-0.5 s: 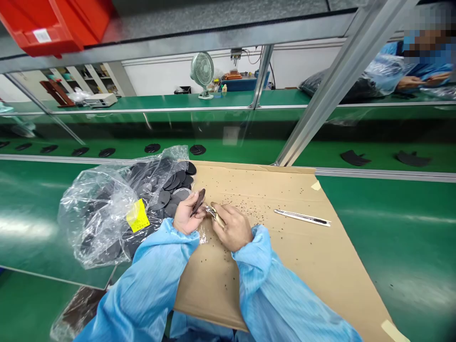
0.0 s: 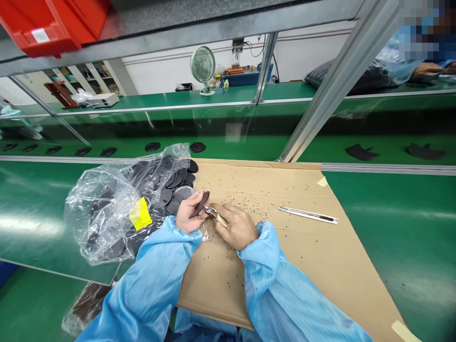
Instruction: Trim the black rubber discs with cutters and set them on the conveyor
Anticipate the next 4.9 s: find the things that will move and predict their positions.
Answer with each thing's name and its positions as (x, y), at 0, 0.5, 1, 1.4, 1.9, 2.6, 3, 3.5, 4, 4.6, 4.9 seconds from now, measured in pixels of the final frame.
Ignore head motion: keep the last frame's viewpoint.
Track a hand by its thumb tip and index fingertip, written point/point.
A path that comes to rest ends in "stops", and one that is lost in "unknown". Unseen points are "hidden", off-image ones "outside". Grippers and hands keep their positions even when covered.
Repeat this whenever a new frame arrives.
small metal cutters: (217, 216) (218, 217) (224, 205) (193, 217) (247, 206) (243, 208) (242, 203) (234, 216) (234, 214) (230, 218) (227, 216)
notched black rubber disc: (202, 202) (204, 205) (171, 186) (165, 188) (197, 194) (215, 202) (214, 205) (217, 216) (216, 205) stops
oval black rubber disc: hidden hidden (192, 206) (191, 205) (227, 201) (221, 203) (218, 205) (220, 217) (217, 207) stops
left hand: (206, 196)/(209, 192) (209, 197)/(211, 194) (167, 180)/(169, 174) (164, 185)/(165, 179) (204, 192)/(200, 185) (222, 205)/(222, 196) (221, 209)/(219, 204) (222, 220)/(223, 216) (218, 205)/(218, 199) (219, 203)/(222, 206) (217, 201)/(221, 205)
right hand: (218, 219)/(209, 206) (222, 223)/(211, 210) (219, 209)/(218, 199) (190, 226)/(190, 216) (232, 200)/(237, 197) (229, 202)/(234, 205) (223, 210)/(231, 195) (219, 226)/(217, 207) (218, 220)/(218, 206) (225, 216)/(218, 210) (224, 215)/(215, 208)

